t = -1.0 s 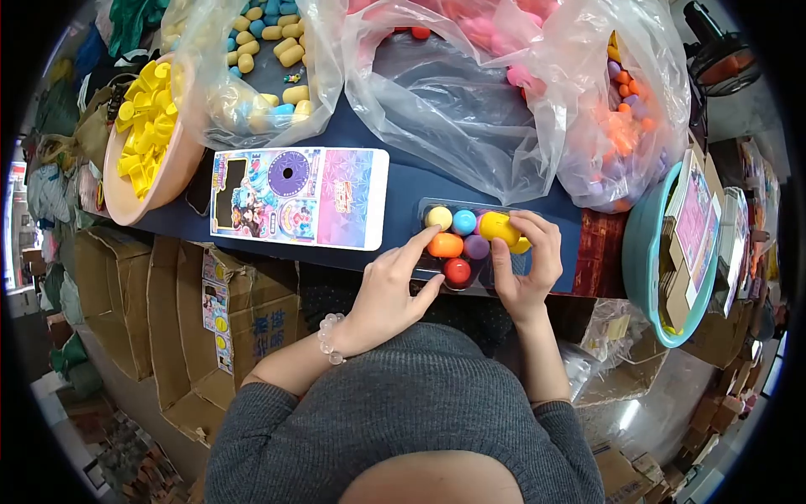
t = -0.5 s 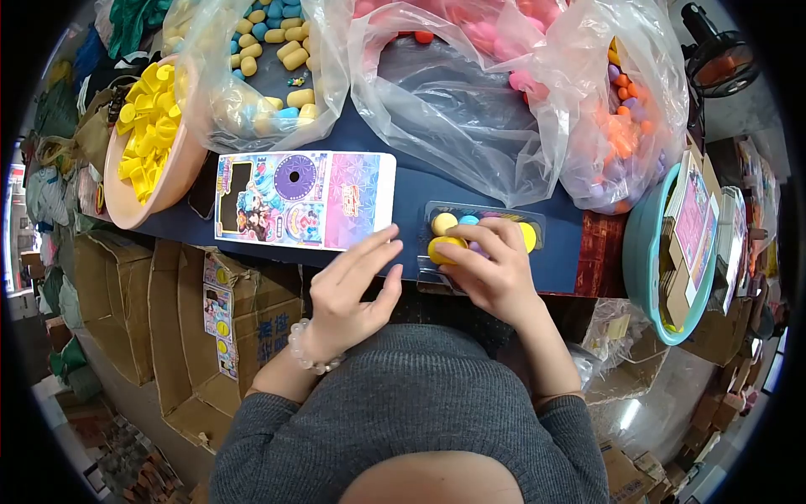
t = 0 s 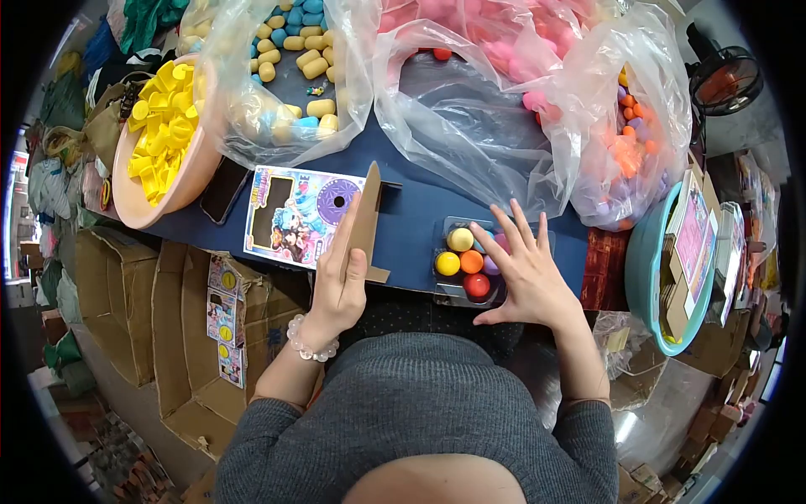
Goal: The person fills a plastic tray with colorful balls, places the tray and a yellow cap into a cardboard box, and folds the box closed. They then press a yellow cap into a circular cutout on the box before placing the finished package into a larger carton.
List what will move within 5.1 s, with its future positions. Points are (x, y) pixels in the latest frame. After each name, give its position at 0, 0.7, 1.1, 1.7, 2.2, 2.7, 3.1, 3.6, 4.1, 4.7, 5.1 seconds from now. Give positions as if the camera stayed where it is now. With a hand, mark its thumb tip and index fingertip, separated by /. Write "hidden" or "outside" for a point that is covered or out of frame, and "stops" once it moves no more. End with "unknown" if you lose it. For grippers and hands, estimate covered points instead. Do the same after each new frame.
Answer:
colorful printed cardboard toy box: (312, 219) (409, 232) (434, 232) (464, 250) (457, 252) (464, 250) (460, 238) (467, 237) (473, 222) (457, 236) (453, 255)
yellow cylindrical cap: hidden hidden (534, 253) (472, 244) (472, 239) hidden hidden hidden hidden hidden hidden
flat yellow dial cap: hidden hidden hidden hidden hidden hidden hidden (526, 230) (503, 187) (491, 218) (477, 241)
left hand: (366, 251)/(357, 202) (467, 288)/(458, 218) (494, 289)/(487, 220) (529, 340)/(547, 259) (421, 289)/(472, 254) (430, 301)/(481, 241) (432, 294)/(467, 232) (436, 286)/(466, 228) (453, 245)/(468, 194) (442, 274)/(464, 235) (462, 255)/(467, 212)
right hand: (475, 316)/(474, 225) (472, 294)/(492, 209) (543, 252)/(555, 234) (501, 235)/(483, 229) (521, 268)/(516, 247) (694, 342)/(689, 341) (687, 288)/(692, 289) (536, 236)/(533, 224) (503, 183)/(501, 180) (500, 223)/(498, 214) (481, 263)/(486, 248)

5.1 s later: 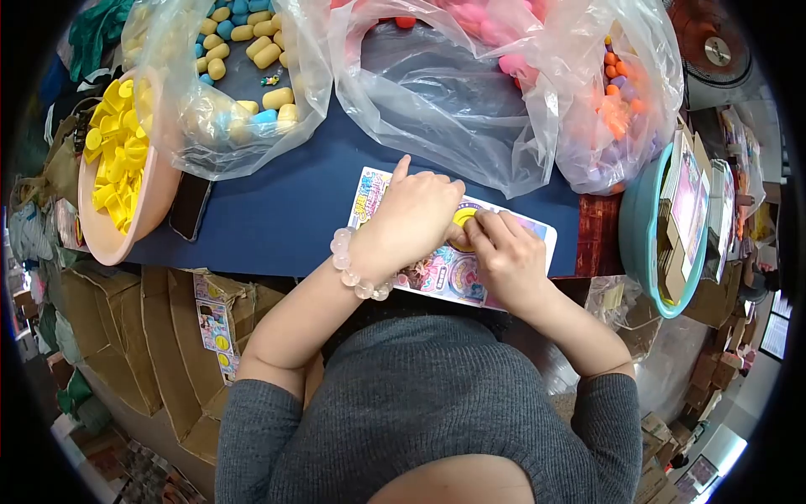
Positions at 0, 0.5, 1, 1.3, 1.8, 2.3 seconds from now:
colorful printed cardboard toy box: (441, 242) (451, 268) (443, 225) (444, 229) (460, 215) (446, 273)
flat yellow dial cap: (465, 224) (473, 247) hidden hidden hidden hidden
left hand: (450, 240)/(450, 192) (414, 313)/(491, 215) (395, 226)/(400, 158) (420, 276)/(439, 192) (437, 266)/(434, 180) (414, 329)/(369, 233)
right hand: (472, 247)/(476, 231) (531, 232)/(507, 229) (495, 236)/(485, 167) (533, 256)/(493, 175) (494, 262)/(471, 212) (496, 257)/(476, 255)

